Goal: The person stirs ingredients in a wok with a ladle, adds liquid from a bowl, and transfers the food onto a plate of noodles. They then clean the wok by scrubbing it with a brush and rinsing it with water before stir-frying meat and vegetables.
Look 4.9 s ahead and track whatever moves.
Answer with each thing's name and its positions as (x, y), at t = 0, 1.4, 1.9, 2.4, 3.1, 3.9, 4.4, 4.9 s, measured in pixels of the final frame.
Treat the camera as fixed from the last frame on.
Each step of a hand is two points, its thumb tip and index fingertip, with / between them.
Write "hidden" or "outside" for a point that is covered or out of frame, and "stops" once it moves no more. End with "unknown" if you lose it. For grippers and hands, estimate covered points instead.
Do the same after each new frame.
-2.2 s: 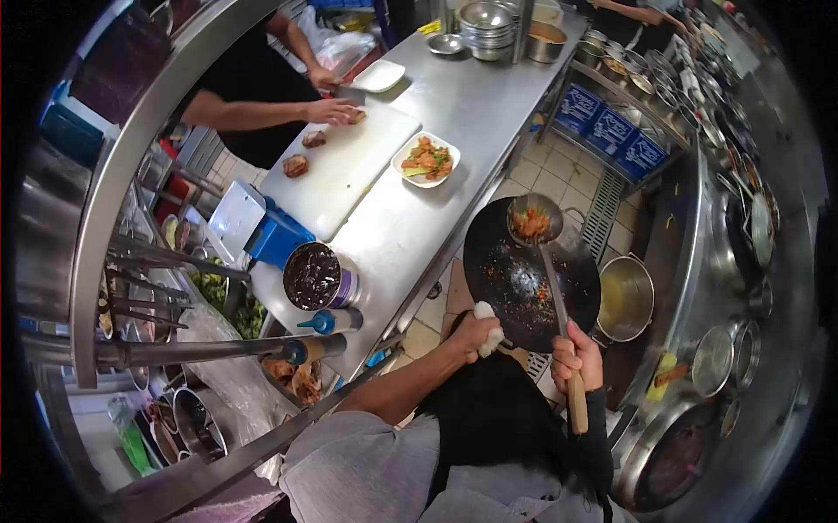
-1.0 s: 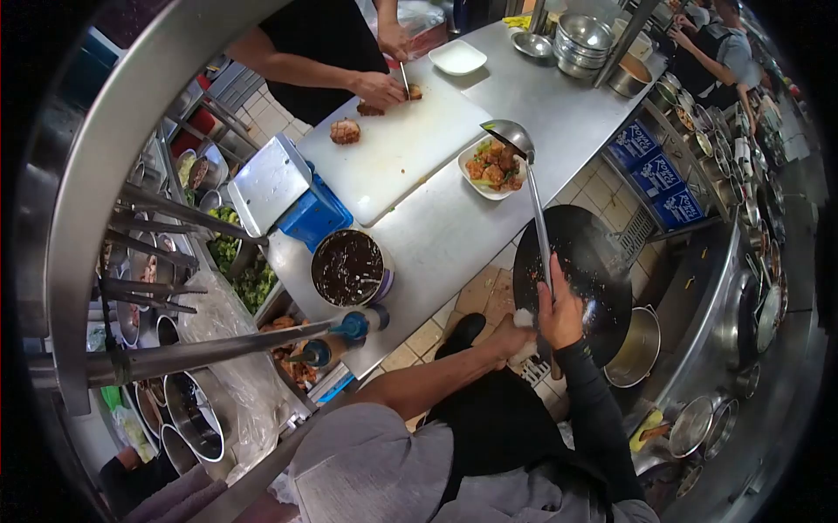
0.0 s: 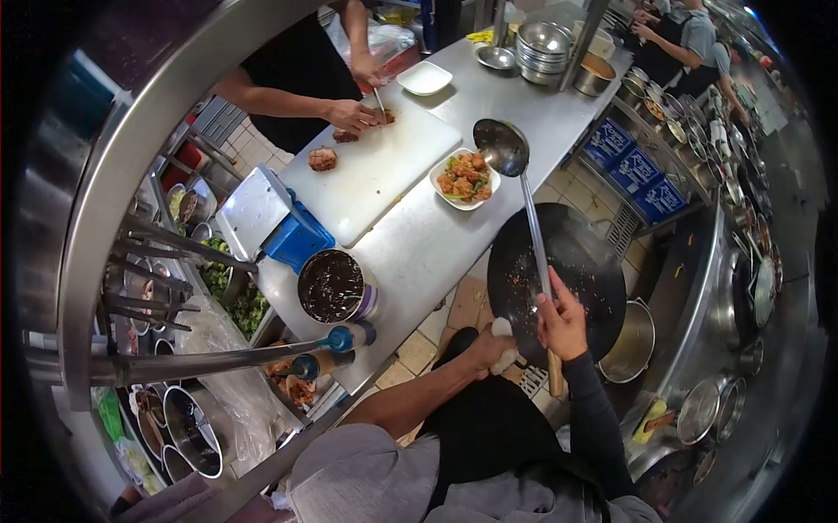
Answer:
black wok: (557, 285) (620, 281) (619, 264) (618, 244) (619, 229) (621, 225) (635, 236) (659, 266)
long steel ladle: (532, 222) (610, 380) (602, 374) (605, 366) (597, 316) (602, 357) (645, 325) (592, 429)
white cloth: (503, 343) (530, 353) (528, 327) (534, 304) (542, 288) (546, 293) (558, 309) (591, 307)
left hand: (516, 342)/(521, 330) (539, 361)/(542, 344) (538, 335)/(540, 318) (545, 312)/(547, 293) (552, 293)/(552, 282) (558, 298)/(559, 283) (570, 313)/(570, 297) (605, 309)/(601, 292)
right hand: (543, 299)/(550, 270) (593, 441)/(607, 426) (591, 439)/(603, 423) (587, 428)/(599, 415) (583, 396)/(598, 378) (585, 430)/(601, 413) (625, 394)/(641, 380) (579, 471)/(576, 460)

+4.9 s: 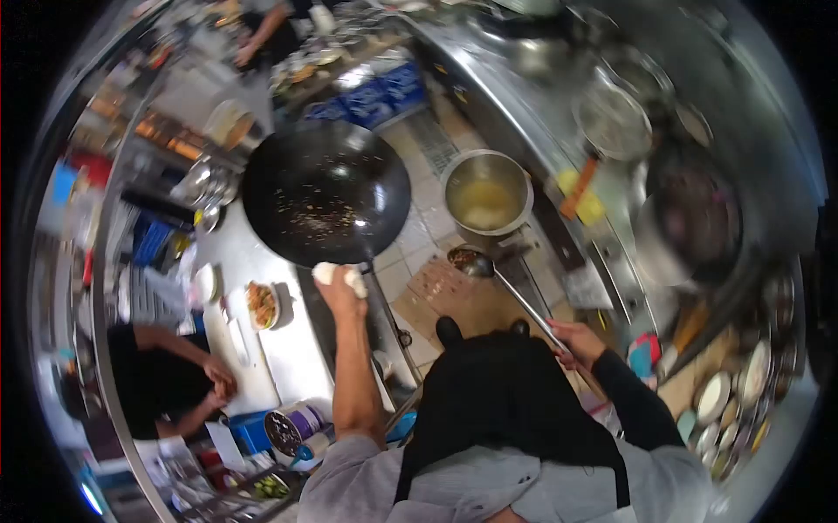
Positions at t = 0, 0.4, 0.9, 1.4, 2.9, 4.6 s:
black wok: (326, 194) (577, 164) (694, 217) stops
long steel ladle: (513, 294) (557, 342) (577, 347) (539, 293) (288, 300) (649, 101)
white cloth: (340, 277) (525, 251) (659, 242) (580, 268) (312, 302) (467, 325)
left hand: (347, 264)/(335, 260) (534, 240)/(535, 240) (668, 236)/(666, 238) (593, 271)/(595, 262) (302, 306)/(313, 292) (474, 310)/(474, 317)
right hand: (555, 329)/(545, 323) (576, 372)/(563, 369) (582, 384)/(572, 381) (571, 335)/(563, 338) (334, 324)/(311, 305) (654, 97)/(657, 102)

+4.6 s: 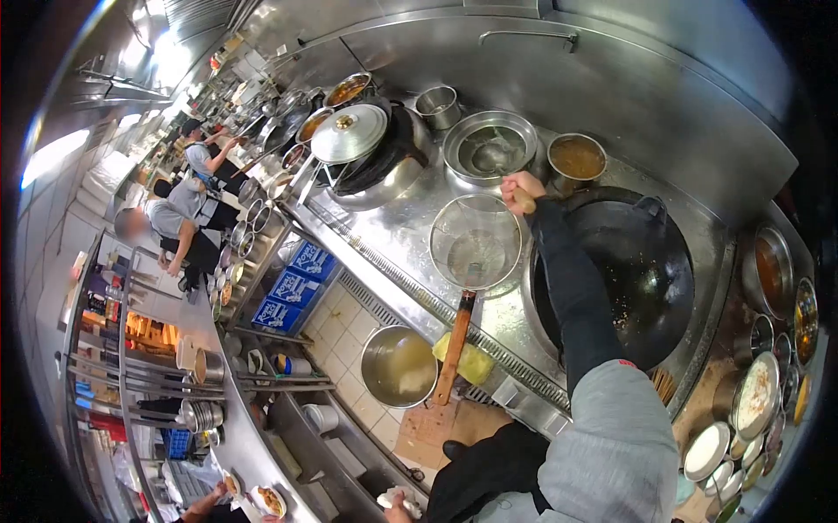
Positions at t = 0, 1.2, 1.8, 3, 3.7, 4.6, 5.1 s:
black wok: (618, 281) (618, 281) (618, 281) (615, 285) (609, 280) (652, 308) (656, 310)
long steel ladle: (508, 177) (553, 116) (503, 185) (475, 296) stops
white cloth: (397, 502) hidden (376, 466) (557, 360) (547, 347) (542, 372) (548, 367)
bamboo wok brush: (663, 386) (663, 386) (663, 386) (668, 358) (647, 317) (637, 301) (682, 291)
steel swivel faucet: (526, 35) (533, 64) (542, 63) stops
left hand: (398, 491)/(404, 492) (383, 484)/(388, 484) (372, 452)/(377, 454) (566, 351)/(568, 354) (558, 343)/(555, 344) (546, 381)/(547, 348) (553, 376)/(554, 342)
right hand: (503, 179)/(508, 183) (543, 172)/(542, 152) (505, 262)/(506, 257) (672, 446)/(697, 412) (653, 348)/(656, 325) (620, 386)/(647, 361) (671, 388)/(694, 366)

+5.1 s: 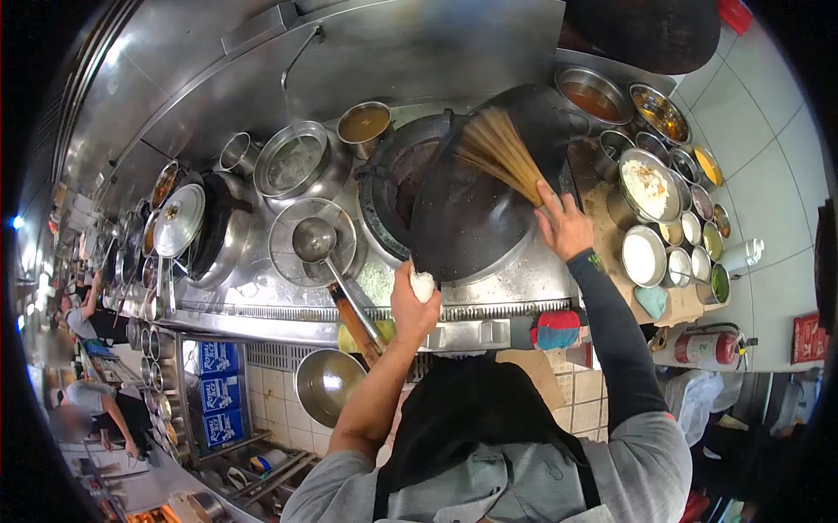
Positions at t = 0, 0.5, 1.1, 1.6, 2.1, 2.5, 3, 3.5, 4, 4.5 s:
black wok: (488, 183) (487, 182) (455, 180) (421, 203) (410, 192) (409, 196) (413, 196) (427, 195) (437, 194) (448, 196)
white cloth: (422, 284) (422, 282) (414, 285) (431, 285) (433, 273) (434, 273) (437, 277) stops
bamboo wok brush: (508, 160) (503, 171) (456, 275) (575, 60) (406, 218) (484, 128) (504, 107) (510, 94) (525, 109) (509, 186)
left hand: (432, 288)/(411, 261) (432, 286)/(410, 259) (426, 289)/(402, 272) (436, 277)/(429, 278) (446, 269)/(437, 273) (446, 269)/(441, 273) (444, 267)/(440, 274) (437, 263)/(438, 273) (447, 267)/(447, 271) (437, 263)/(439, 272)
right hand: (545, 224)/(545, 191) (536, 234)/(541, 198) (503, 322)/(505, 289) (594, 153)/(623, 109) (445, 235)/(451, 220) (499, 163)/(510, 160) (513, 147)/(527, 141) (517, 134)/(527, 137) (527, 144)/(529, 128) (535, 205)/(533, 204)

